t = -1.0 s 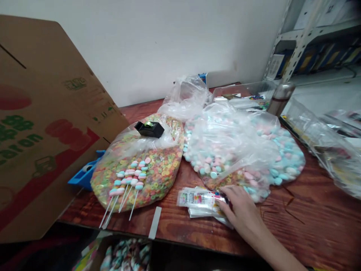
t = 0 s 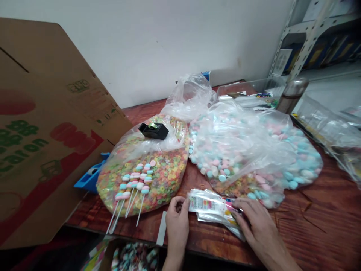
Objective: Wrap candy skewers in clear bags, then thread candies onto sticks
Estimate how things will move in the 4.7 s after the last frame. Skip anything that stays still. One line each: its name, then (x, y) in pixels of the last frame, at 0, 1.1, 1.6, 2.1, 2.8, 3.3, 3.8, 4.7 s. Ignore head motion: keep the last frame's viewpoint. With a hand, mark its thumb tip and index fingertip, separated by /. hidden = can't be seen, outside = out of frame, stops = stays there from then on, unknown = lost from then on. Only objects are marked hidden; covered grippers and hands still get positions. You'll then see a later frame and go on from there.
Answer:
clear printed candy bag: (212, 203) (218, 180) (209, 187) (216, 185) (208, 186) stops
left hand: (190, 198)/(186, 202) (201, 203)/(198, 206) unknown
right hand: (235, 213)/(232, 206) (235, 167)/(228, 162) (221, 233)/(208, 228) (234, 182)/(236, 190) (225, 186)/(231, 199) (224, 186)/(226, 194) (232, 201)/(226, 184) (226, 195)/(221, 184)

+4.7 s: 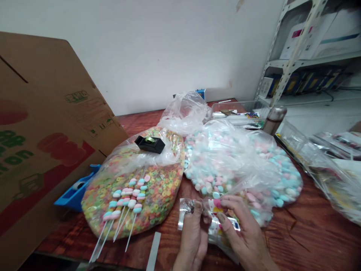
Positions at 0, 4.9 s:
clear printed candy bag: (205, 208) (204, 193)
left hand: (200, 201)/(202, 209) (205, 181)/(205, 186)

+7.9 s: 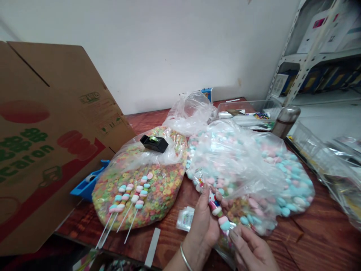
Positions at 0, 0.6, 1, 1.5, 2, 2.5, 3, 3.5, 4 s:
clear printed candy bag: (210, 198) (220, 205) (217, 192) (224, 195) (247, 208) (229, 200) (248, 209) (269, 224) (266, 211)
pastel marshmallow skewer: (216, 209) (222, 208) (217, 192) (224, 195) (247, 206) (228, 198) (248, 209) (269, 224) (266, 211)
gold twist tie: hidden hidden hidden hidden hidden (292, 246) (302, 234) (262, 233) (258, 224)
left hand: (210, 186)/(216, 193) (221, 193)/(225, 195) (227, 200)/(237, 204) (234, 208)/(237, 208) (258, 228)/(262, 226) (243, 220)/(236, 215) (246, 220)/(246, 221) (251, 230)/(258, 228) (258, 224)/(258, 224)
right hand: (231, 231)/(230, 245) (230, 221)/(224, 223) (231, 217)/(227, 223) (238, 218)/(229, 222) (258, 228)/(252, 244) (292, 257)/(285, 258) (303, 245)/(297, 250) (262, 235)/(256, 242) (264, 233)/(258, 229)

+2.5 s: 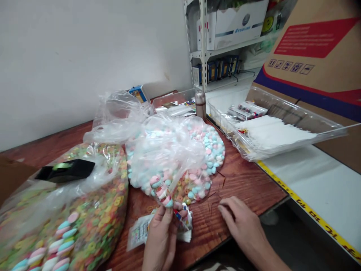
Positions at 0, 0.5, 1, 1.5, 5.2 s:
clear printed candy bag: (164, 196) (185, 192) (201, 194) (197, 185) hidden
pastel marshmallow skewer: (164, 194) (185, 192) (201, 194) (197, 185) hidden
gold twist tie: (219, 199) (222, 185) (196, 205) (192, 200) hidden
clear printed candy bag: (148, 228) (148, 228) (148, 228) (148, 228) (155, 236)
left hand: (177, 206)/(175, 204) (184, 203)/(186, 203) (190, 208)/(196, 202) (193, 199)/(195, 199) outside
right hand: (219, 207)/(218, 210) (224, 193)/(223, 198) (195, 207)/(196, 214) (197, 204)/(195, 203) (170, 228)/(167, 222)

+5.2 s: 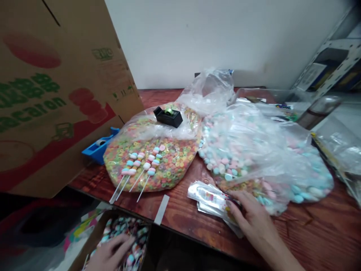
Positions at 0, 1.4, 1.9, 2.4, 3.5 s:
clear printed candy bag: (210, 197) (224, 184) (248, 180) (235, 179) (232, 179)
left hand: (136, 240)/(129, 249) (206, 192)/(210, 188) (221, 203)/(231, 196) (230, 182)/(230, 186) (216, 174)/(214, 183)
right hand: (230, 203)/(227, 197) (226, 178)/(222, 181) (272, 175)/(264, 180) (243, 172)/(234, 164) (258, 195)/(247, 188)

